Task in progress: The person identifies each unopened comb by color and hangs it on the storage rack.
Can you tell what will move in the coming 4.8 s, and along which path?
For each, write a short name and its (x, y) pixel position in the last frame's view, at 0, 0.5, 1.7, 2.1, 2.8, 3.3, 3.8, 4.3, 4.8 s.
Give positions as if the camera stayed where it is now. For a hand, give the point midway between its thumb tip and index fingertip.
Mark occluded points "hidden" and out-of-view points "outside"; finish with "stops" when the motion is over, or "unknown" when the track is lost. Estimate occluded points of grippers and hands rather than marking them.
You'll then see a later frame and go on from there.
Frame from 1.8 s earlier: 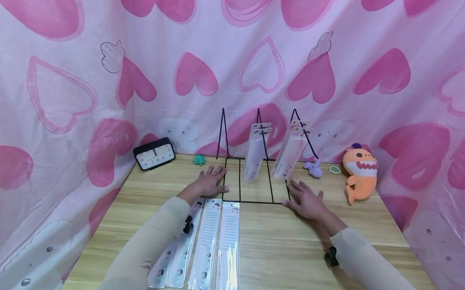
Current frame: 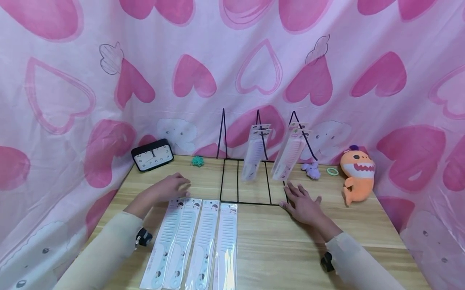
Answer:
packaged light blue comb: (163, 242) (164, 240) (164, 238) (168, 231) (193, 205) (209, 190) (215, 190) (217, 189) (220, 176)
left hand: (190, 189) (179, 203) (176, 197) (179, 191) (200, 176) (206, 164) (210, 160) (211, 158) (215, 149)

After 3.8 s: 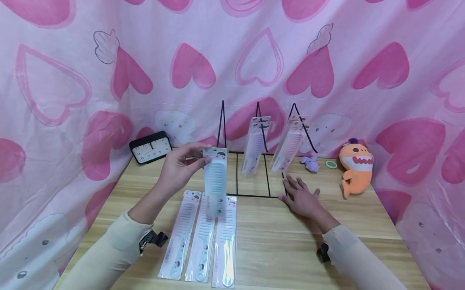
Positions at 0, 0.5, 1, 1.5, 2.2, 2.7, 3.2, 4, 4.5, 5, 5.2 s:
packaged light blue comb: (216, 184) (217, 183) (220, 170) (222, 158) (222, 147) (222, 145) (223, 145) (219, 143) stops
left hand: (209, 154) (211, 152) (214, 142) (216, 130) (217, 120) (217, 118) (214, 119) (201, 131) (188, 161) (188, 185) (188, 192)

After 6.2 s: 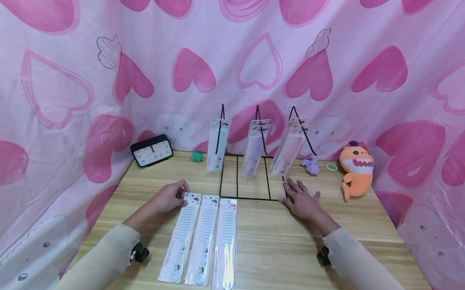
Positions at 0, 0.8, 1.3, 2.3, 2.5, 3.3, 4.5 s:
packaged light blue comb: (182, 236) (184, 230) (188, 221) (203, 194) (207, 193) (213, 185) (219, 160)
left hand: (187, 199) (191, 189) (193, 180) (199, 162) (202, 158) (206, 152) (212, 129)

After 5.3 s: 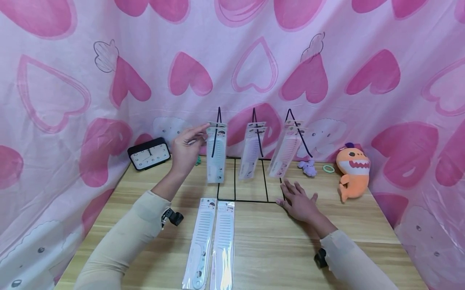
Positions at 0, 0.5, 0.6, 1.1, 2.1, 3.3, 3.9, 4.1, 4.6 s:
left hand: (207, 130) (204, 127) (203, 129) (195, 146) (202, 200) (203, 205) (204, 205) (205, 203) (207, 197)

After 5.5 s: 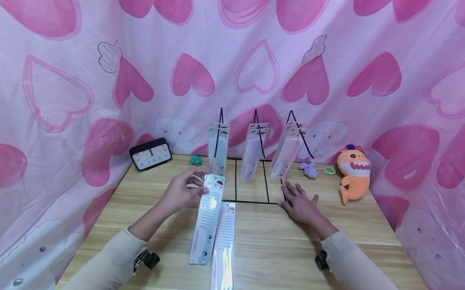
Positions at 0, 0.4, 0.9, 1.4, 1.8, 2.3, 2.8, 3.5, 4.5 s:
packaged light blue comb: (208, 218) (208, 207) (211, 196) (213, 192) (215, 188) (217, 177) (217, 167) (218, 164) (214, 161)
left hand: (208, 182) (206, 174) (206, 166) (207, 162) (208, 159) (211, 151) (212, 146) (211, 141) (202, 148)

